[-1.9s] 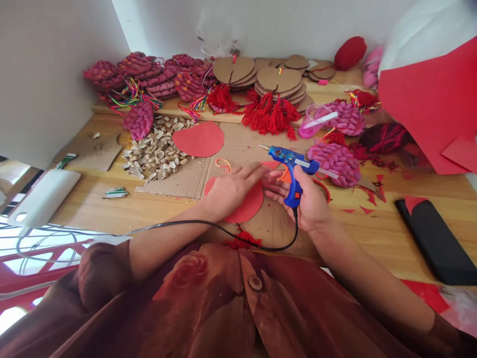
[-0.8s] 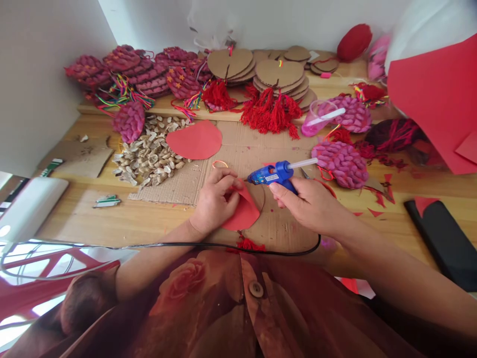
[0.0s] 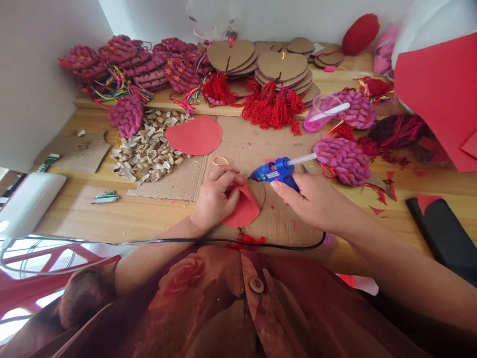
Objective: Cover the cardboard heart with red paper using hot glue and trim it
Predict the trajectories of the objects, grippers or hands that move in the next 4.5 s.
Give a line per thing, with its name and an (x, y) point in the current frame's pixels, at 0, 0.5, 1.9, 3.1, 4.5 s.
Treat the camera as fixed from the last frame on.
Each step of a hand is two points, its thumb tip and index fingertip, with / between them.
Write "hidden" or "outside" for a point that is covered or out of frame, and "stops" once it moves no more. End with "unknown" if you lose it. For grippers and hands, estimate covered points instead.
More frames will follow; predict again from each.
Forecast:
blue hot glue gun: (277, 172) (283, 181) (283, 200) (290, 167) (296, 165)
left hand: (233, 186)/(242, 185) (231, 185)/(242, 184) (231, 184)/(242, 183) (260, 208)/(266, 187) (252, 187)/(269, 173)
right hand: (272, 182)/(288, 198) (279, 192)/(300, 209) (281, 210)/(306, 221) (288, 164)/(274, 166) (295, 164)/(278, 172)

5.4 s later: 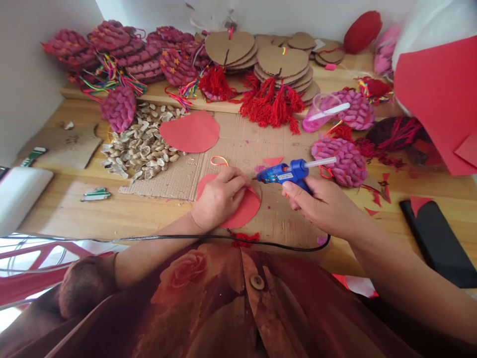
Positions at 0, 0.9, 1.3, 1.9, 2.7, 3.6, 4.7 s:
blue hot glue gun: (288, 174) (284, 175) (287, 180) (291, 191) (291, 201) (319, 183) (311, 184)
left hand: (243, 185)/(249, 186) (240, 183)/(248, 184) (239, 184)/(248, 184) (239, 184)/(247, 185) (238, 183)/(246, 184) (251, 201)/(260, 190) (255, 221)/(265, 204)
right hand: (283, 182)/(291, 199) (279, 186)/(300, 199) (284, 191)/(304, 204) (286, 203)/(308, 215) (290, 213)/(301, 222) (325, 180)/(306, 199) (317, 186)/(297, 195)

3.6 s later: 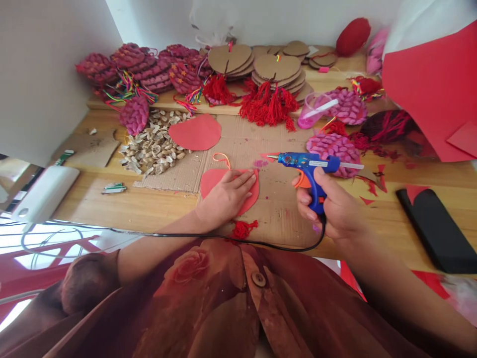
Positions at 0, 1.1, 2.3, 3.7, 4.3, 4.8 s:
blue hot glue gun: (309, 169) (303, 172) (307, 161) (280, 158) (283, 163) (288, 161)
cardboard heart with red paper and tassel: (230, 191) (230, 192) (232, 176) (234, 196) (232, 191) (231, 188)
left hand: (250, 192)/(258, 181) (254, 209)/(263, 194) (225, 205)/(236, 205) (248, 167)/(253, 170) (231, 213)/(232, 189) (225, 205)/(236, 192)
right hand: (313, 166)/(299, 185) (307, 172)/(291, 183) (310, 161)/(292, 171) (277, 160)/(266, 167) (285, 166)/(270, 174) (294, 166)/(273, 181)

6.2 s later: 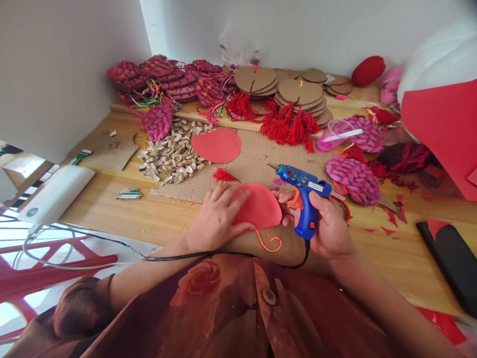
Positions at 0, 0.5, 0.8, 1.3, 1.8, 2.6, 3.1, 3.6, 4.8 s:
blue hot glue gun: (303, 185) (294, 187) (301, 182) (282, 185) (275, 184) (276, 184) (280, 190) (285, 199) (292, 222)
cardboard heart with red paper and tassel: (255, 206) (248, 208) (251, 207) (249, 207) (249, 208) (249, 208) (249, 208) (249, 209) (246, 212)
left hand: (254, 225)/(251, 193) (244, 206)/(261, 191) (243, 210)/(251, 206) (243, 211)/(245, 210) (243, 211)/(244, 211) (242, 210)/(248, 207) (238, 209)/(245, 209) (235, 210)/(245, 208) (233, 208)/(244, 204)
right hand: (307, 190)/(282, 190) (300, 186)/(276, 197) (298, 187)/(287, 197) (276, 195)/(284, 210) (271, 194)/(281, 208) (271, 195)/(285, 208) (277, 201)/(296, 217) (281, 211)/(302, 227) (293, 234)/(308, 248)

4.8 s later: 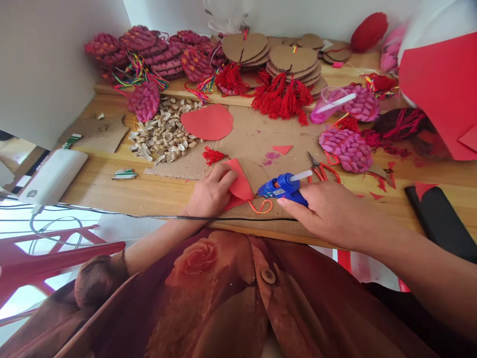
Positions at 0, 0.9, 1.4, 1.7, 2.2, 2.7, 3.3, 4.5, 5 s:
blue hot glue gun: (282, 188) (314, 157) (295, 159) (295, 159) (294, 161) (295, 160) (294, 159) (278, 154) (273, 153)
cardboard heart with red paper and tassel: (239, 185) (243, 181) (248, 179) (249, 179) (246, 180) (246, 179) (245, 180) (240, 181) (240, 181)
left hand: (226, 182)/(236, 178) (235, 180)/(233, 153) (236, 177)/(243, 163) (239, 178)/(247, 166) (246, 188)/(247, 168) (249, 208)/(264, 193) (249, 201)/(254, 173) (241, 181)/(245, 181) (240, 182)/(246, 180)
right hand: (282, 198)/(296, 211) (315, 159)/(295, 167) (296, 160)/(280, 168) (295, 161)/(279, 167) (293, 161)/(279, 168) (292, 160)/(282, 165) (292, 160)/(281, 166) (272, 163)/(282, 180) (270, 162)/(283, 178)

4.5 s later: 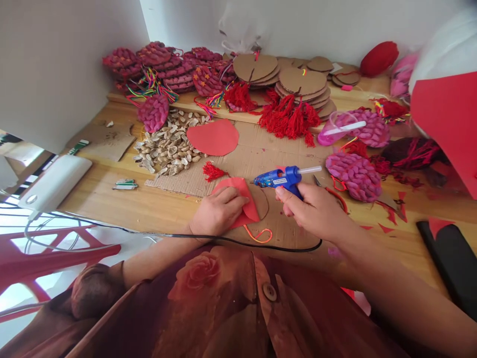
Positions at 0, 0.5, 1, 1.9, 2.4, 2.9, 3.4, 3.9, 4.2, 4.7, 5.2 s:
blue hot glue gun: (282, 179) (277, 178) (279, 181) (289, 199) (292, 213) (305, 192) (280, 174) (288, 189) (304, 209) (322, 206) (324, 202)
left hand: (242, 202)/(247, 201) (241, 202)/(247, 201) (239, 201)/(246, 199) (237, 197)/(244, 197) (237, 197)/(244, 197) (233, 199)/(241, 200) (231, 200)/(240, 202) (234, 198)/(241, 200) (242, 198)/(248, 183) (247, 202)/(251, 189) (249, 206)/(254, 189)
right hand: (276, 189)/(285, 205) (273, 187)/(286, 204) (276, 192)/(288, 208) (285, 210)/(308, 230) (290, 226)/(303, 239) (296, 204)/(311, 223) (276, 179)/(279, 196) (285, 194)/(286, 211) (298, 215)/(302, 233) (325, 208)/(314, 224) (327, 203)/(317, 220)

